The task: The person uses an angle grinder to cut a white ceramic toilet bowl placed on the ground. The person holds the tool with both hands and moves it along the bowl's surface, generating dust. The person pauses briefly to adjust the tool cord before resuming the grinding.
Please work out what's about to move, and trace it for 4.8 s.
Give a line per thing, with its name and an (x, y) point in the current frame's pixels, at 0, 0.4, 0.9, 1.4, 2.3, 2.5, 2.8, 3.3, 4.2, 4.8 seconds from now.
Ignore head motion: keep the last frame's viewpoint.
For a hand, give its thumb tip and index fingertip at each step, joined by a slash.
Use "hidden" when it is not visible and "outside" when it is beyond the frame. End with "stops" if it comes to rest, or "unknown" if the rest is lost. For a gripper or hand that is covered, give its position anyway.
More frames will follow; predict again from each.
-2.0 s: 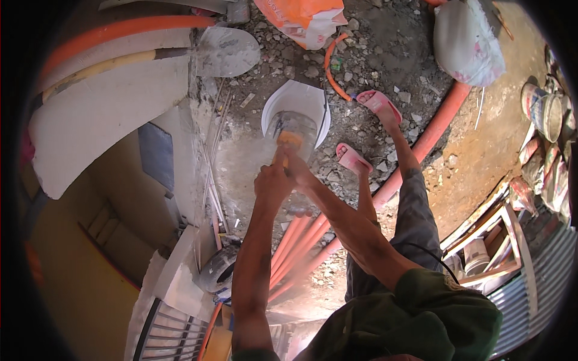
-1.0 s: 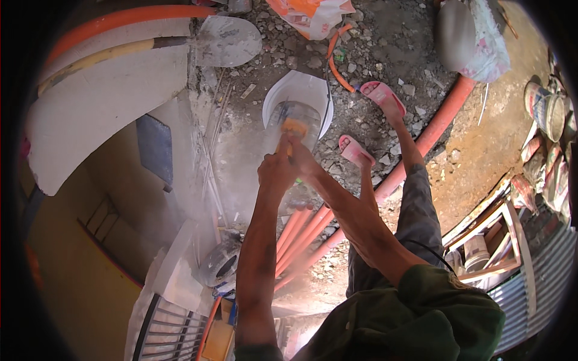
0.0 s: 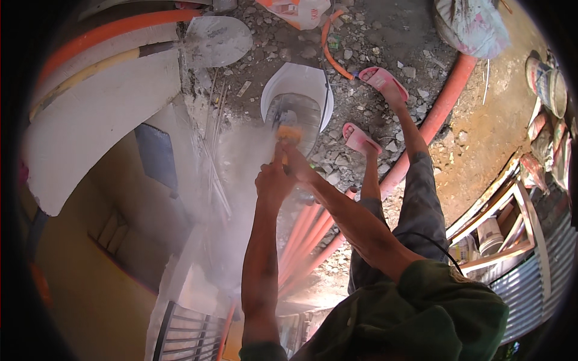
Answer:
orange angle grinder: (288, 139) (286, 144) (283, 154) (281, 161) (280, 167) (280, 168) (279, 170) (283, 182) (288, 173) (288, 168)
left hand: (293, 173)/(277, 141) (292, 181)/(275, 148) (290, 187)/(275, 157) (287, 193)/(271, 168) (286, 198)/(269, 172) (286, 199)/(270, 173) (285, 202)/(269, 175) (289, 213)/(273, 188) (293, 205)/(278, 176) (294, 200)/(279, 172)
right hand: (284, 138)/(276, 146) (282, 146)/(274, 152) (277, 157)/(271, 162) (275, 167)/(269, 171) (274, 171)/(268, 175) (274, 172)/(268, 176) (274, 175)/(268, 178) (278, 186)/(272, 192) (284, 176)/(278, 182) (284, 171)/(277, 176)

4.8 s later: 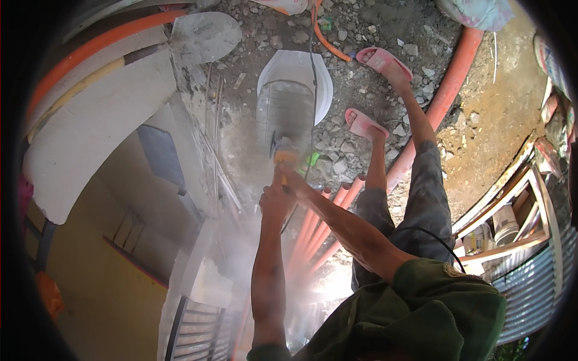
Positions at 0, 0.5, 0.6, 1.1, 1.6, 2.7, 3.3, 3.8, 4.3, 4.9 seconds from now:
orange angle grinder: (285, 160) (286, 159) (286, 158) (286, 152) (287, 148) (289, 136) (290, 129) (291, 123) (292, 118) (294, 106)
left hand: (293, 194)/(276, 165) (292, 187)/(279, 164) (292, 188)/(277, 163) (293, 182)/(278, 159) (296, 184)/(277, 154) (300, 169)/(280, 142) (302, 164)/(280, 137) (304, 159)/(281, 130) (304, 157)/(281, 128) (308, 145)/(283, 116)
right hand: (281, 164)/(274, 169) (282, 162)/(275, 166) (281, 162)/(274, 165) (283, 155)/(277, 162) (283, 152)/(276, 156) (285, 140)/(277, 147) (285, 135)/(278, 140) (285, 128)/(278, 133) (285, 125)/(278, 132) (290, 109)/(282, 120)

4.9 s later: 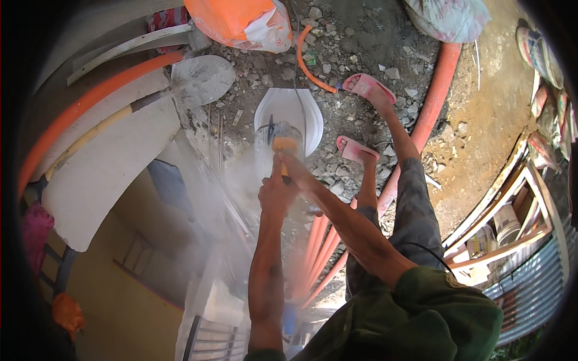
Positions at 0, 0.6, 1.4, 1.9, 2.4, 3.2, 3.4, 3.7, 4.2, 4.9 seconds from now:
orange angle grinder: (284, 147) (286, 163) (293, 158) (294, 153) (293, 155) (292, 167) (291, 169) (291, 174) (291, 181) (291, 183)
left hand: (299, 181)/(276, 156) (298, 198)/(275, 171) (304, 196)/(282, 166) (303, 188)/(285, 159) (306, 193)/(285, 165) (303, 202)/(283, 174) (303, 204)/(282, 177) (301, 209)/(282, 182) (301, 215)/(282, 190) (300, 213)/(281, 190)
right hand: (281, 151)/(275, 160) (281, 169)/(276, 175) (289, 163)/(283, 169) (290, 156)/(284, 165) (290, 161)/(284, 168) (287, 172)/(283, 178) (287, 174)/(282, 179) (287, 180)/(282, 185) (287, 188)/(282, 190) (285, 189)/(281, 195)

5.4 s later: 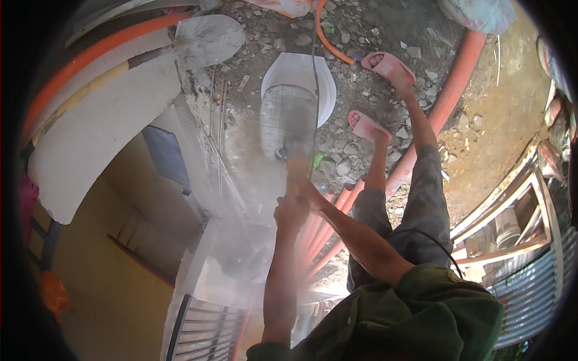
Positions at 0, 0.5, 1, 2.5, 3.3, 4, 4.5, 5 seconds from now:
orange angle grinder: (298, 166) (296, 170) (297, 164) (300, 149) (305, 173) (304, 173) (305, 167) (305, 164)
left hand: (304, 200)/(287, 177) (303, 203)/(286, 178) (305, 199)/(288, 170) (308, 185)/(288, 154) (315, 203)/(295, 179) (314, 203)/(295, 177) (314, 202)/(296, 174) (313, 199)/(296, 171)
right hand: (292, 175)/(286, 178) (292, 175)/(287, 182) (292, 168)/(286, 174) (295, 154)/(288, 161) (300, 175)/(293, 181) (299, 176)/(292, 182) (299, 173)/(292, 178) (302, 169)/(295, 174)

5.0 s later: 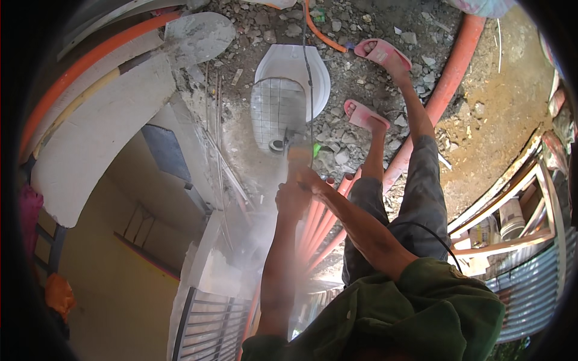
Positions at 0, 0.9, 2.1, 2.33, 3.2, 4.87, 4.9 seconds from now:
orange angle grinder: (299, 155) (300, 147) (301, 136) (303, 132) (304, 121) (305, 115) (304, 116)
left hand: (307, 191)/(289, 162) (308, 185)/(290, 154) (309, 173)/(290, 143) (310, 166)/(293, 138) (316, 161)/(293, 128) (317, 154)/(293, 122) (316, 159)/(291, 127)
right hand: (296, 160)/(289, 166) (296, 153)/(289, 159) (297, 140)/(291, 146) (297, 137)/(290, 143) (299, 126)/(291, 132) stops

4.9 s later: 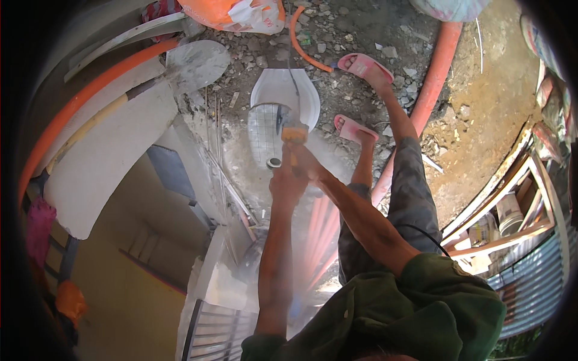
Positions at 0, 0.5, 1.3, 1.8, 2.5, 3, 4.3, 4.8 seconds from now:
orange angle grinder: (294, 136) (262, 189) (279, 208) (303, 195) (299, 187) (300, 182) (300, 174) (300, 170)
black power cord: (295, 88) (295, 88) (367, 191) (349, 198) (353, 191) (355, 189) (362, 181) (369, 180)
left hand: (306, 173)/(283, 146) (294, 219)/(273, 215) (300, 224)/(282, 217) (315, 216)/(296, 203) (311, 208)/(290, 201) (312, 205)/(291, 196) (309, 196)/(289, 187) (311, 194)/(290, 185)
right hand: (289, 144)/(283, 148) (262, 204)/(271, 189) (368, 159)/(377, 153) (346, 162)/(352, 155) (352, 157)/(357, 152) (357, 153)/(360, 149) (353, 145)/(363, 142) (359, 146)/(365, 143)

